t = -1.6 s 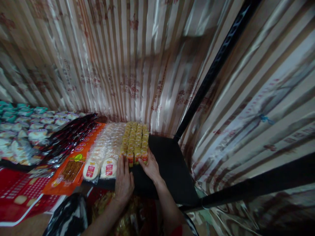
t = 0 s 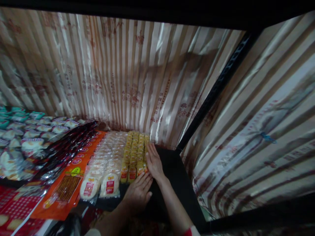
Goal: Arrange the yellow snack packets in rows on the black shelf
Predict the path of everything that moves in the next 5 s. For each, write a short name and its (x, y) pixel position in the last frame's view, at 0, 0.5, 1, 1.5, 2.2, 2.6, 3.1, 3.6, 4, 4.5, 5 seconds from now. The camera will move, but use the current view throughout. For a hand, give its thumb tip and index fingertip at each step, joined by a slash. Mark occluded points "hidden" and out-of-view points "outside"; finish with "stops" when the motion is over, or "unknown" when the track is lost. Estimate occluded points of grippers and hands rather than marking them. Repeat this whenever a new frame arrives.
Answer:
left hand: (151, 194)/(155, 180) (150, 191)/(154, 179) (150, 191)/(154, 178) (150, 191)/(155, 177) (149, 189)/(153, 179) stops
right hand: (147, 154)/(147, 146) (130, 147)/(134, 141) (128, 143)/(133, 137) (126, 139)/(131, 135) (135, 145)/(141, 140) (134, 142)/(140, 138) (132, 139)/(136, 135) (150, 135)/(149, 134) (150, 140)/(141, 143) (150, 141)/(143, 141) (161, 151)/(154, 148)

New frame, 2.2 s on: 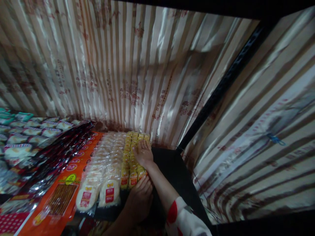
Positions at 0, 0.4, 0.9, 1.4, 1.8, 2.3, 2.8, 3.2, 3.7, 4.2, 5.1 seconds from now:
left hand: (151, 195)/(155, 183) (152, 196)/(156, 182) (152, 196)/(156, 181) (150, 195)/(156, 182) (150, 194)/(155, 181) (150, 195)/(155, 183) (150, 196)/(155, 185) (149, 203)/(154, 195) outside outside outside
right hand: (135, 147)/(141, 141) (134, 144)/(139, 139) (131, 141)/(135, 136) (151, 136)/(149, 134) (151, 141)/(141, 144) (151, 142)/(143, 141) (163, 153)/(155, 149) (174, 217)/(164, 201) outside outside outside

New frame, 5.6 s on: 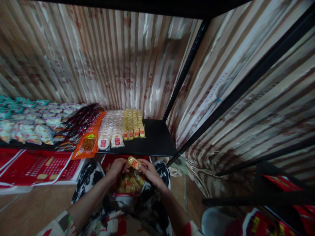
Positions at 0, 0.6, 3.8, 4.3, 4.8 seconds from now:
yellow snack packet: (134, 163) (143, 152) (144, 116) stops
left hand: (127, 161)/(128, 165) (139, 155)/(138, 154) (152, 136)/(152, 135) (143, 159)/(145, 161) (143, 179)/(145, 175)
right hand: (138, 165)/(137, 161) (148, 148)/(145, 145) (151, 134)/(149, 132) (144, 159)/(141, 160) (140, 174)/(139, 175)

